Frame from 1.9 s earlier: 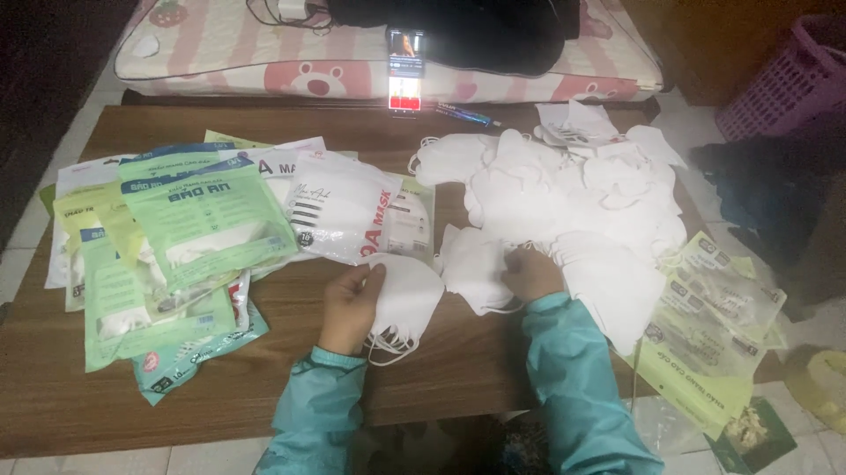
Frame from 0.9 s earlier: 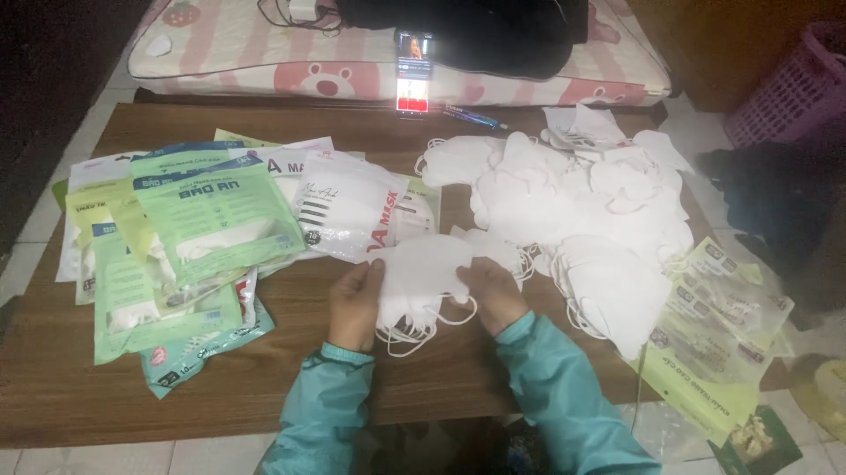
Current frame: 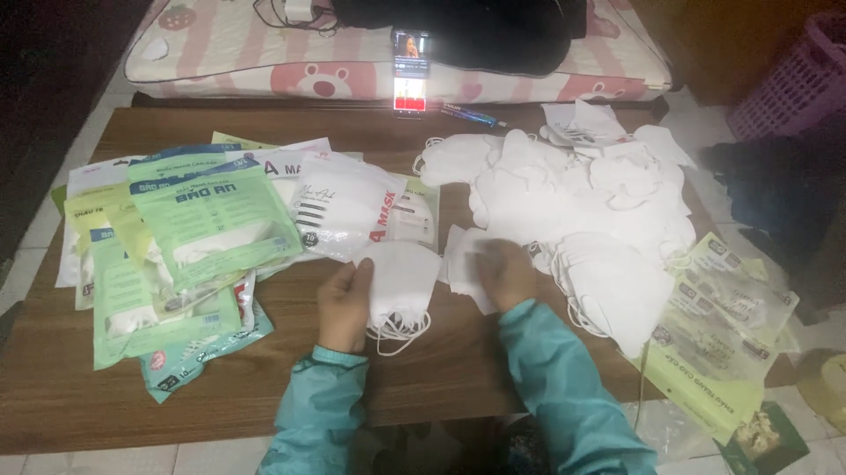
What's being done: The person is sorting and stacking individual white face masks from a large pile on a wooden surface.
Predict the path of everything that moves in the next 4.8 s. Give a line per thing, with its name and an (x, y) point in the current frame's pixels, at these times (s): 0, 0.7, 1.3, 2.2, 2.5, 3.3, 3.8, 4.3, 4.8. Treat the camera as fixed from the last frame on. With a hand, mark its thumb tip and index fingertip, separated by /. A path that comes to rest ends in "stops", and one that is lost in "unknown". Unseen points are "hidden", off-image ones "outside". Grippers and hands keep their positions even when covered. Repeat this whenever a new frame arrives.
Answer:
stack of white face masks: (400, 286) (405, 289) (404, 290) (394, 281) (398, 284) (408, 292) (410, 294) (411, 292) (429, 306)
white face mask: (469, 260) (479, 257) (442, 256) hidden hidden hidden hidden hidden hidden
left hand: (366, 261)/(366, 263) (369, 264)/(373, 267) (378, 263)/(378, 268) (351, 258)/(355, 260) (357, 261)/(359, 261) (378, 266)/(377, 269) (379, 267)/(377, 269) (380, 267)/(378, 269) (402, 274)/(400, 278)
right hand: (475, 250)/(487, 239) (489, 255)/(504, 239) (468, 259)/(487, 256) (443, 276)/(444, 267) (476, 274)/(481, 255) (489, 279)/(516, 252) (487, 280)/(518, 247) (492, 275)/(517, 245) (520, 248)/(526, 247)

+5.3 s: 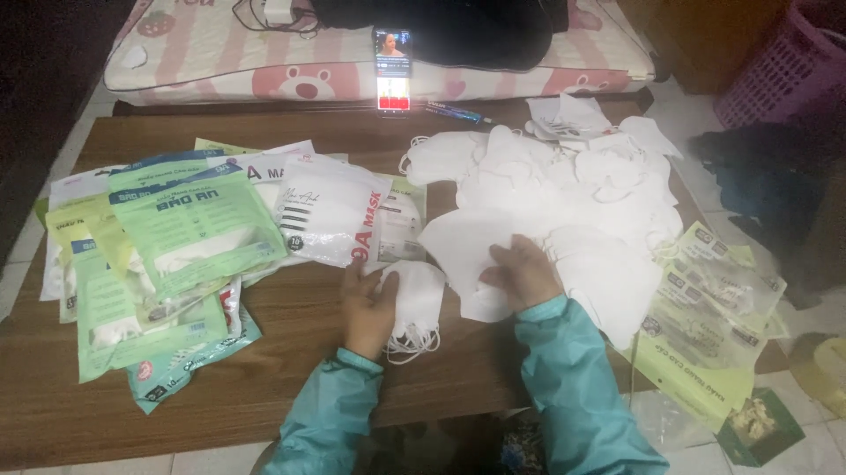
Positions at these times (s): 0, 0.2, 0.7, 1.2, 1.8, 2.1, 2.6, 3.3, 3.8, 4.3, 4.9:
stack of white face masks: (415, 301) (402, 300) (403, 294) (404, 288) (414, 292) stops
white face mask: (469, 248) (439, 257) (410, 270) (403, 275) hidden hidden hidden hidden hidden hidden hidden
white face mask: hidden hidden hidden hidden (487, 264) (487, 264) (478, 263) (420, 271) (410, 274) hidden hidden
left hand: (394, 265)/(373, 258) (377, 268)/(375, 264) (362, 260)/(371, 259) (369, 265)/(370, 260) (396, 279)/(401, 265) (392, 278)/(395, 265) (393, 278)/(394, 268) (390, 268)/(392, 270) (389, 268)/(388, 272) (390, 272)/(385, 276) (387, 271)/(380, 275)
right hand: (493, 247)/(507, 236) (472, 261)/(490, 250) (442, 274)/(457, 268) (432, 261)/(460, 240) (425, 270)/(444, 241) (478, 263)/(501, 237) (493, 258)/(510, 234) (448, 262)/(453, 256) (443, 277)/(447, 275) (487, 271)/(512, 241) (504, 246)/(512, 238)

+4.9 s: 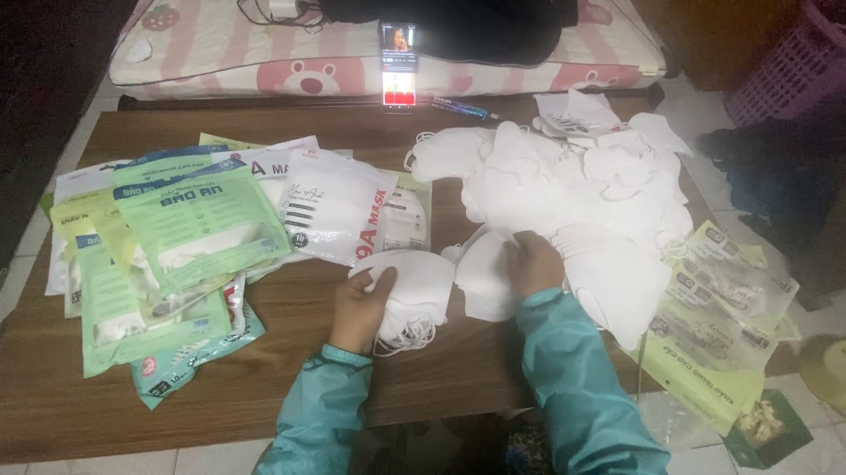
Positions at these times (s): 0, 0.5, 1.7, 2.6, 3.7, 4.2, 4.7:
stack of white face masks: (414, 294) (406, 291) (395, 286) (402, 299) (395, 283) (413, 295) (411, 293)
white face mask: (486, 267) (471, 251) hidden hidden hidden hidden hidden
white face mask: hidden hidden hidden hidden (482, 268) (481, 266) (488, 236)
left hand: (390, 268)/(383, 273) (380, 265)/(376, 271) (353, 259)/(352, 264) (389, 269)/(377, 274) (356, 260)/(353, 263) (390, 272)/(386, 275) (388, 265)/(381, 269)
right hand: (508, 244)/(516, 236) (509, 237)/(523, 233) (471, 272)/(495, 248) (471, 266)/(479, 251) (491, 270)/(502, 248) (474, 287)/(481, 263) (507, 242)/(520, 239)

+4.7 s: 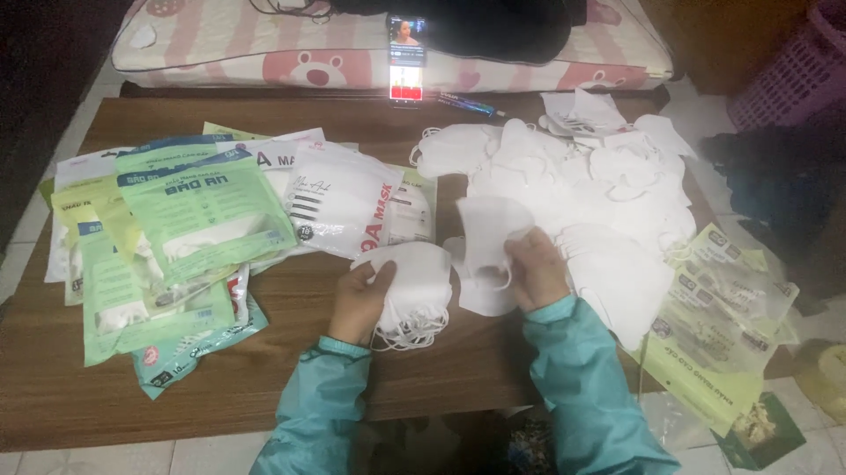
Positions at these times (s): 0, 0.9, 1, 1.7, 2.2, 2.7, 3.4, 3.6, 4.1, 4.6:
stack of white face masks: (414, 289) (414, 291) (417, 288) (417, 295) (410, 308) (410, 308) (456, 297) (489, 286) (484, 340) (484, 340)
thin stack of white face masks: hidden hidden hidden hidden (398, 260) (345, 244) (347, 247) (374, 257) (402, 275) (405, 283)
white face mask: (492, 234) (417, 274) hidden hidden hidden hidden hidden hidden hidden hidden
white face mask: hidden (491, 271) (491, 271) (473, 269) (477, 254) (516, 227) hidden hidden hidden hidden
left hand: (391, 260)/(383, 264) (393, 261)/(386, 265) (391, 261)/(384, 265) (390, 265)/(384, 259) (373, 254)/(375, 248) (305, 240)/(306, 236) (303, 240)/(301, 236) (335, 246)/(331, 243) (372, 255)/(366, 246) (382, 269)/(391, 248)
right hand: (511, 240)/(524, 237) (442, 275)/(446, 262) (456, 274)/(460, 260) (471, 311)/(477, 276) (495, 276)/(493, 259) (493, 243)/(506, 216) (439, 318)/(443, 293) (461, 279)/(487, 275) (476, 266)/(500, 229) (483, 259)/(497, 242)

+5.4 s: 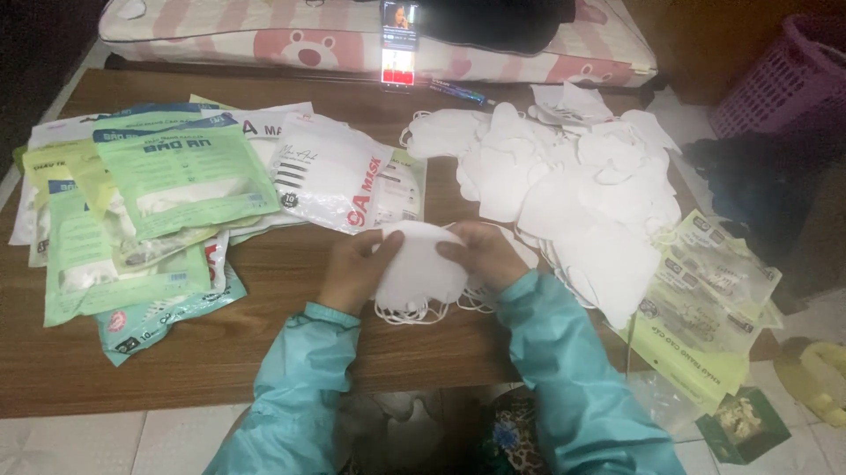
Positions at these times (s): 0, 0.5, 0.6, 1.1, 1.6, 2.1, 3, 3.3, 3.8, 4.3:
thin stack of white face masks: (403, 273) (397, 260) (397, 261) (394, 260) (386, 255) (412, 274) (392, 253) (384, 249) (412, 269) (403, 256)
white face mask: hidden (469, 247) (469, 247) (468, 245) (448, 245) (420, 263) hidden hidden hidden hidden
white face mask: hidden hidden hidden hidden hidden hidden (461, 242) (468, 227) (421, 258) hidden
left hand: (400, 237)/(393, 238) (369, 229)/(373, 231) (367, 229)/(372, 232) (370, 230)/(374, 232) (367, 227)/(369, 228) (396, 238)/(397, 240) (364, 220)/(364, 222) (362, 216)/(361, 219) (397, 231)/(393, 235) (375, 223)/(379, 232)
right hand: (435, 252)/(438, 247) (468, 251)/(491, 213) (467, 257)/(490, 217) (494, 242)/(496, 230) (461, 229)/(462, 223) (437, 245)/(435, 244) (486, 248)/(482, 222) (489, 214)/(493, 208) (442, 238)/(442, 237) (482, 235)/(486, 222)

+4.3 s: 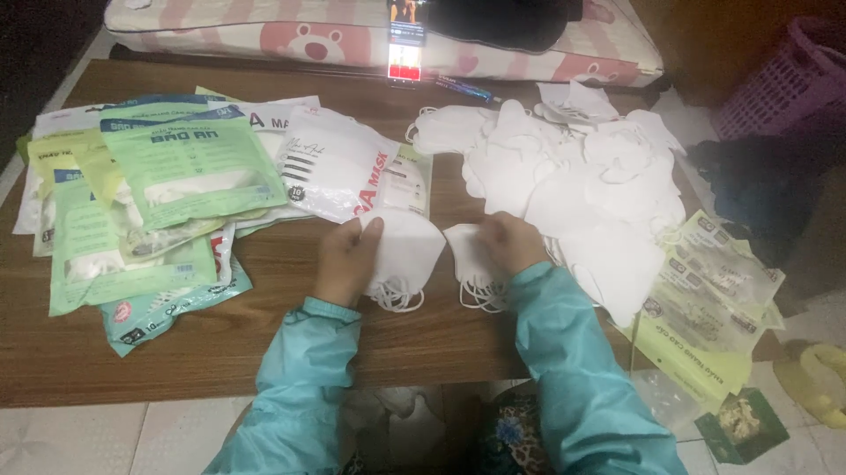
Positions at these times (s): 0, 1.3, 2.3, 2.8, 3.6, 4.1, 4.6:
thin stack of white face masks: (404, 255) (397, 264) (405, 262) (412, 267) (401, 258) (415, 269) (421, 267)
white face mask: (472, 248) (440, 256) hidden hidden hidden hidden hidden
white face mask: hidden hidden (471, 246) (472, 246) (475, 218) (426, 258) hidden
left hand: (377, 221)/(380, 230) (402, 230)/(392, 235) (386, 229)/(386, 233) (391, 230)/(389, 234) (380, 225)/(377, 228) (399, 227)/(396, 233) (398, 233)/(394, 236)
right hand: (482, 234)/(487, 222) (451, 254)/(453, 241) (473, 243)/(484, 223) (485, 257)/(479, 219) (506, 203)/(509, 201) (449, 235)/(450, 230) (476, 247)/(470, 221)

